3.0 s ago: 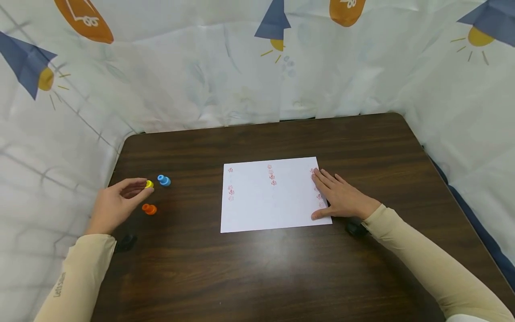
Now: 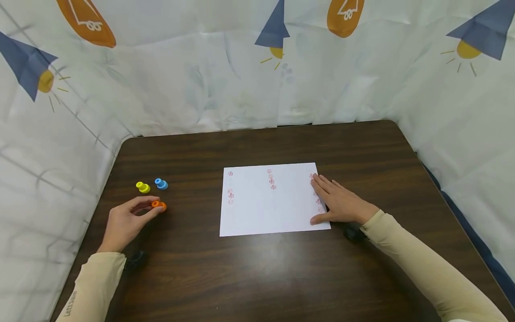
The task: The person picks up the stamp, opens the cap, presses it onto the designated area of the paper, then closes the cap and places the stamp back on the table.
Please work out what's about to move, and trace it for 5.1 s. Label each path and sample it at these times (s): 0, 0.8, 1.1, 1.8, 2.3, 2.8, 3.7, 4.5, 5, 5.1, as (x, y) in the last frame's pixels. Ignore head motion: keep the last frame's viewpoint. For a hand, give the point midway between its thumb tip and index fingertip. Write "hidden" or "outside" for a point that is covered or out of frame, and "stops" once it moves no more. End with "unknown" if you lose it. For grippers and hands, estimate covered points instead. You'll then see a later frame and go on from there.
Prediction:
orange stamp: (158, 205) (184, 195) (196, 189) (202, 173) (205, 174) (210, 176) (225, 182) (228, 184) stops
orange stamp cap: (163, 207) (190, 198) (202, 192) (210, 176) (213, 177) (217, 179) (232, 184) (236, 186) stops
left hand: (149, 206) (177, 197) (188, 189) (193, 172) (196, 174) (200, 175) (215, 181) (219, 184) stops
right hand: (305, 203) (306, 203) (303, 197) (285, 162) (259, 161) (237, 173) (226, 189) stops

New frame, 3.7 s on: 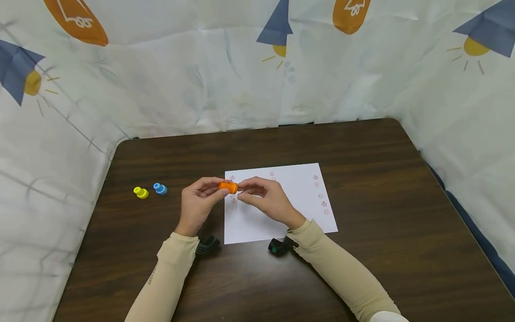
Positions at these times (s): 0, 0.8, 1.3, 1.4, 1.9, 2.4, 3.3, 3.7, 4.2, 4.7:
orange stamp: (227, 186) (231, 189) (232, 188) (232, 188) (229, 192) (231, 201) (232, 207) (232, 209) stops
orange stamp cap: (235, 188) (239, 191) (240, 191) (241, 191) (245, 189) (250, 189) (258, 188) (260, 189) (263, 186) (264, 186)
left hand: (217, 186) (222, 189) (222, 188) (221, 188) (219, 193) (222, 202) (225, 210) (225, 212) stops
right hand: (229, 194) (230, 194) (231, 194) (231, 194) (236, 192) (242, 192) (250, 192) (252, 192) stops

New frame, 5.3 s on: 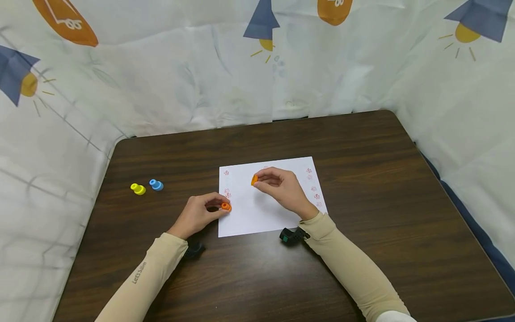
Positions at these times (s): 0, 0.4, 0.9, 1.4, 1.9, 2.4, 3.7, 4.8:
orange stamp: (226, 207) (226, 206) (226, 206) (226, 207) (226, 200) (223, 187) (238, 181) (241, 184)
left hand: (219, 210) (220, 211) (220, 210) (220, 211) (218, 203) (215, 188) (230, 182) (234, 185)

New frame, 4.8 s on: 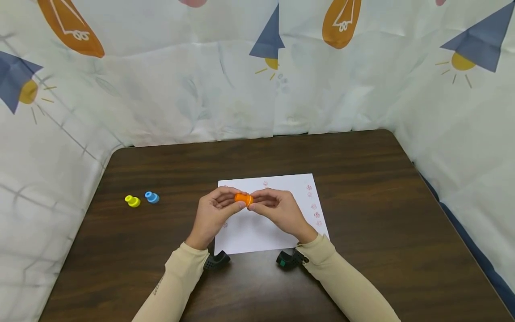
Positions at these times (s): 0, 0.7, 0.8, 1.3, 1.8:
orange stamp: (242, 199) (242, 199) (241, 199) (199, 205) (156, 212)
orange stamp cap: (249, 201) (250, 202) (249, 202) (206, 207) (163, 214)
left hand: (235, 199) (234, 200) (233, 201) (189, 207) (146, 212)
right hand: (241, 205) (241, 205) (241, 206) (256, 201) (280, 202)

